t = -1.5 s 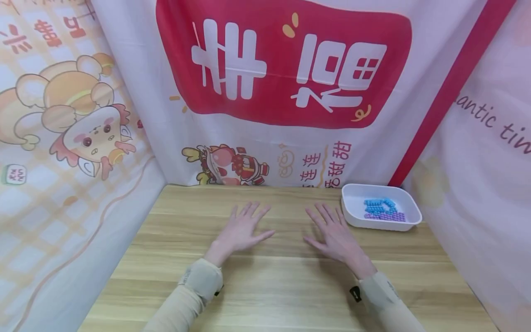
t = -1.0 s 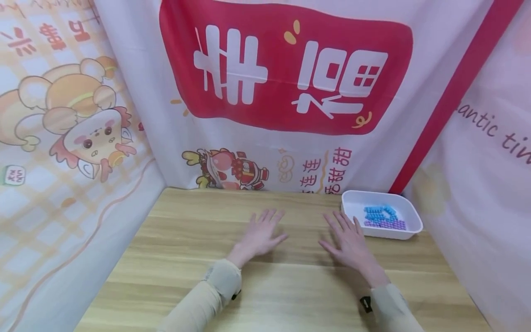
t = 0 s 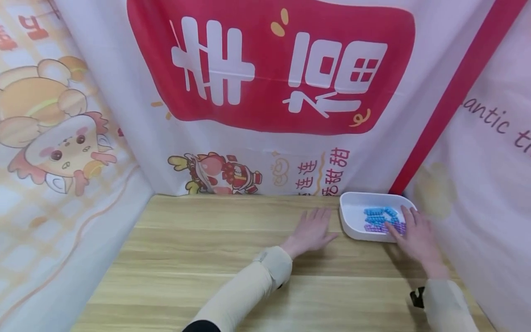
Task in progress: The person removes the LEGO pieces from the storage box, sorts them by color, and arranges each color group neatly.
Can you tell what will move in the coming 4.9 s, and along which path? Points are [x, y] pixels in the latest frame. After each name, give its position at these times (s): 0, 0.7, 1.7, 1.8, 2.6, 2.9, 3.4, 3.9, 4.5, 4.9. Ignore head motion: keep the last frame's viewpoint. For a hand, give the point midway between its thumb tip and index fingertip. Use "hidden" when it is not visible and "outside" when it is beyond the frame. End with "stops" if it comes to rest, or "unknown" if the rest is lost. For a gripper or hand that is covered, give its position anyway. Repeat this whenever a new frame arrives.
white plastic storage box: [377, 217] [371, 217] [337, 230] [334, 231] [301, 246] [286, 252] [254, 262] [234, 271] [224, 272] [216, 274]
left hand: [330, 219] [330, 217] [308, 225] [306, 226] [271, 243] [257, 249] [226, 259] [209, 263] [198, 264] [195, 267]
right hand: [390, 215] [395, 222] [358, 236] [355, 237] [323, 254] [310, 261] [281, 271] [259, 281] [257, 270] [235, 260]

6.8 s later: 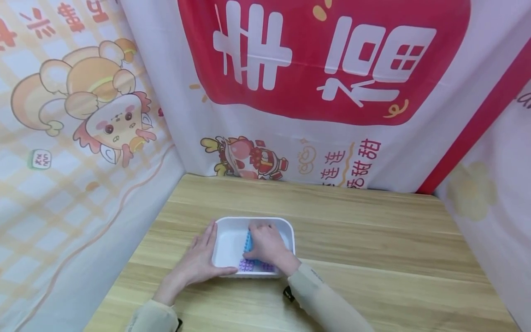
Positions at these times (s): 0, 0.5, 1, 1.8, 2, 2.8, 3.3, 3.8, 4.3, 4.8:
long blue LEGO brick: [249, 241] [257, 237] [285, 226] [321, 231] [326, 236] stops
right hand: [243, 245] [250, 238] [278, 226] [317, 232] [322, 234] [324, 235] [278, 232] [249, 246] [242, 250] [235, 250]

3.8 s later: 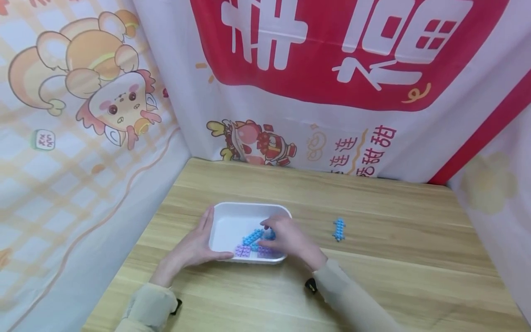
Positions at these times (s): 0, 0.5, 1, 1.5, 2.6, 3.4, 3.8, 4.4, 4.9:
long blue LEGO brick: [253, 237] [249, 234] [246, 235] [248, 232] [256, 227] [308, 237] [345, 235] [358, 234] [356, 232]
right hand: [256, 234] [248, 238] [241, 237] [245, 237] [252, 228] [304, 238] [341, 236] [355, 232] [352, 229]

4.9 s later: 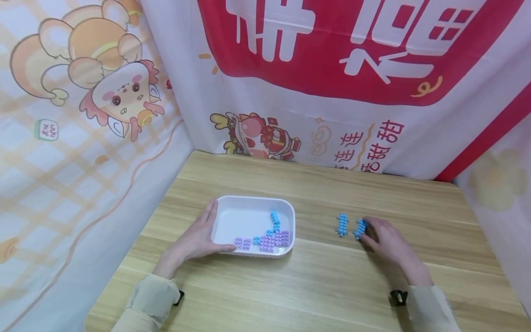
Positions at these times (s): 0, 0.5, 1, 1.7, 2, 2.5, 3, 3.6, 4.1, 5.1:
small square blue LEGO brick: [256, 241] [256, 241] [256, 241] [256, 241] [256, 241] [256, 241] [257, 238] [262, 233] [276, 235] [314, 236]
right hand: [356, 225] [337, 218] [308, 218] [274, 227] [261, 234] [252, 236] [252, 238] [256, 235] [270, 237] [306, 236]

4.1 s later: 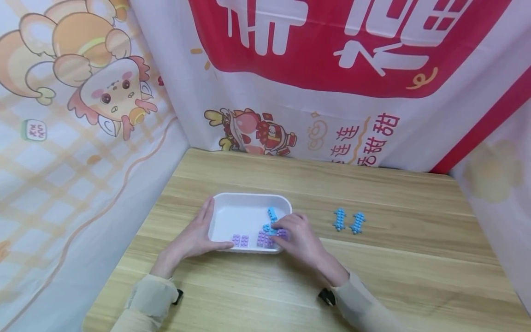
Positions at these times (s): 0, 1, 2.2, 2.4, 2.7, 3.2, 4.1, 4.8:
small square blue LEGO brick: [273, 231] [311, 231] [375, 226] [377, 226] [375, 226] stops
right hand: [267, 234] [303, 232] [367, 226] [370, 227] [368, 227] [363, 222] [324, 205] [281, 203]

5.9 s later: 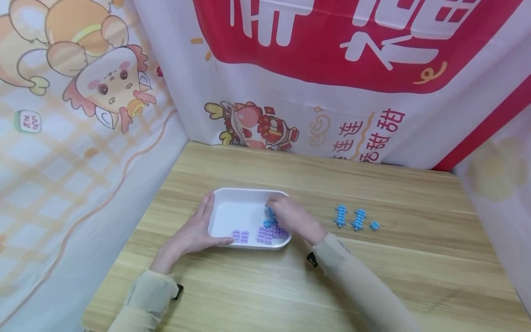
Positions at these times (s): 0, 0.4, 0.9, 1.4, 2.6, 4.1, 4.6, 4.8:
medium blue LEGO brick: [270, 211] [271, 211] [272, 212] [267, 212] [278, 214] [333, 214] [367, 220] [381, 223]
right hand: [266, 209] [266, 213] [268, 212] [260, 214] [273, 216] [329, 214] [364, 219] [377, 223]

